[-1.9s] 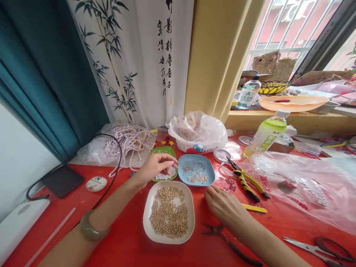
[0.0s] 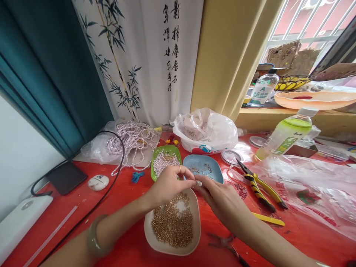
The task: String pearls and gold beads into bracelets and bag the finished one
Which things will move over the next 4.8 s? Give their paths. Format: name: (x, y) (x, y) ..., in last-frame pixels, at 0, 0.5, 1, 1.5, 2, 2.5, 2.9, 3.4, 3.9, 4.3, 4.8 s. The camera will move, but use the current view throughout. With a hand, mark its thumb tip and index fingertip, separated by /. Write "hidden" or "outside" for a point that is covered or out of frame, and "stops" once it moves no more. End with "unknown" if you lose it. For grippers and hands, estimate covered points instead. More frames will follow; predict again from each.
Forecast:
left hand: (196, 182)/(196, 182) (181, 204)/(185, 205) (177, 206)/(181, 212) (186, 194)/(189, 194) (195, 190)/(193, 187) (197, 193)/(193, 189) (197, 194)/(194, 190) (198, 195)/(195, 191) (198, 198)/(195, 191) (198, 192)/(202, 192) (195, 182)/(195, 189)
right hand: (200, 188)/(193, 186) (205, 184)/(199, 187) (199, 189)/(201, 197) (198, 196)/(200, 202) (200, 194)/(201, 203) (202, 198)/(200, 204) (201, 199)/(199, 206) (198, 197)/(198, 206) (196, 197)/(197, 202) (198, 193)/(196, 197) (200, 195)/(204, 203)

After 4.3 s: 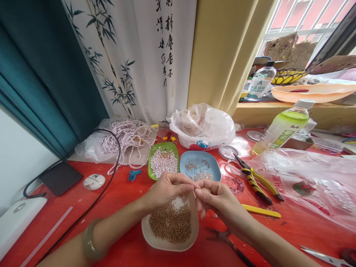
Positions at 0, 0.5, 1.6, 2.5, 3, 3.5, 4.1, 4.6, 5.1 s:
pearl and gold bead bracelet: (214, 214) (212, 213) (205, 213) (213, 215) (213, 204) (210, 209) (204, 215) (199, 207) (200, 206)
left hand: (195, 188)/(199, 188) (191, 178)/(192, 185) (185, 171)/(183, 179) (175, 157)/(177, 150) unknown
right hand: (195, 189)/(193, 193) (197, 191)/(201, 198) (209, 196)/(211, 203) (198, 191)/(196, 198) (204, 181)/(201, 185) (206, 188)/(194, 173) (196, 199)/(183, 173) (198, 186)/(189, 188) (198, 192)/(190, 190)

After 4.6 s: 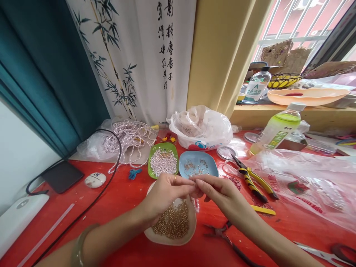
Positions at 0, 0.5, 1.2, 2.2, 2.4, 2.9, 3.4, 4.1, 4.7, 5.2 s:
pearl and gold bead bracelet: (196, 204) (197, 204) (197, 203) (200, 204) (203, 206) (211, 211) (209, 209) stops
left hand: (197, 187)/(201, 188) (198, 189)/(202, 193) (192, 180)/(193, 185) (193, 179)/(192, 181) (196, 182)/(195, 184) (209, 207)/(208, 206) (208, 206)/(212, 209) (169, 164)/(172, 164) (181, 163)/(181, 161) (188, 167)/(188, 164)
right hand: (195, 183)/(187, 184) (195, 187)/(188, 187) (207, 183)/(205, 192) (245, 181)/(240, 185) (243, 178)/(238, 182) (212, 166)/(208, 168) (203, 164)/(201, 171) (202, 167)/(199, 169) (203, 165)/(197, 165) (194, 163)/(191, 158)

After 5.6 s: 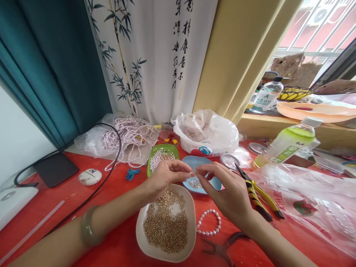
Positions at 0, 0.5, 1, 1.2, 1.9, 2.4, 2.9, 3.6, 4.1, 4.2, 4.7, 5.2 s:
pearl and gold bead bracelet: (209, 222) (209, 222) (209, 222) (209, 222) (201, 230) (207, 212) (215, 206) (214, 209) (207, 225) (206, 231) (199, 229) (197, 228)
left hand: (193, 176)/(191, 172) (194, 177)/(191, 173) (199, 185)/(199, 184) (206, 196)/(212, 194) (201, 193)/(205, 193) (207, 206)/(212, 203) (204, 209)/(203, 206) (194, 193)/(192, 194) (208, 199)/(204, 198) (207, 200)/(204, 198) (210, 205)/(201, 199) (209, 206)/(199, 199)
right hand: (200, 174)/(197, 175) (197, 176)/(196, 178) (203, 184)/(193, 182) (216, 197)/(203, 192) (203, 226)/(206, 232) (222, 212)/(215, 218) (225, 202)/(219, 206) (226, 206)/(223, 215) (217, 224)/(216, 236) (216, 224)/(213, 229) (213, 223)/(217, 225) (208, 228)/(206, 225)

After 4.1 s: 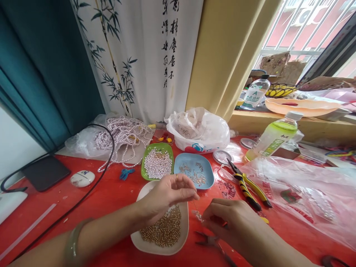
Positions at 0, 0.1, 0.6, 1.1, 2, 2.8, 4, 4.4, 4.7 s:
pearl and gold bead bracelet: (198, 216) (196, 221) (189, 220) (187, 219) (185, 223) (183, 222) (189, 227) (189, 239) (174, 249)
left hand: (197, 192)/(194, 191) (197, 192)/(195, 190) (199, 196)/(191, 192) (199, 198)/(190, 192) (200, 199)/(189, 195) (200, 198)/(189, 195) (203, 200)/(199, 195) (205, 206)/(200, 206) (205, 206)/(204, 204)
right hand: (208, 215)/(207, 226) (207, 215)/(204, 220) (202, 213)/(205, 215) (198, 218)/(196, 215) (198, 213)/(198, 213) (197, 212)/(200, 213) (202, 204)/(198, 195) (201, 209)/(195, 200) (206, 210)/(197, 200)

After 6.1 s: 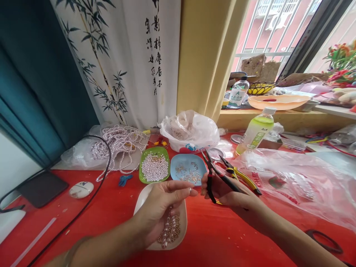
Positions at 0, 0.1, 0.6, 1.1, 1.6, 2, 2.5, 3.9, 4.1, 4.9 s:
pearl and gold bead bracelet: (168, 231) (168, 229) (168, 226) (167, 228) (167, 228) (164, 224) hidden hidden hidden (163, 223)
black and red pliers: (213, 170) (209, 176) (210, 198) (210, 199) (208, 198) (211, 197) (209, 199) (209, 199) (209, 199) (209, 207)
left hand: (192, 190)/(192, 186) (191, 188)/(190, 184) (190, 186)/(188, 186) (190, 186)/(187, 188) (188, 185)/(186, 187) (188, 184)/(191, 180) (188, 190)/(191, 185) (187, 192)/(191, 188) (189, 192)/(192, 189) (189, 186)/(189, 181)
right hand: (220, 200)/(204, 183) (215, 202)/(201, 184) (210, 211)/(200, 202) (210, 210)/(209, 212) (208, 209)/(209, 212) (211, 211)/(211, 213) (210, 214)/(207, 214) (211, 206)/(202, 209) (217, 204)/(204, 193) (212, 224)/(197, 223)

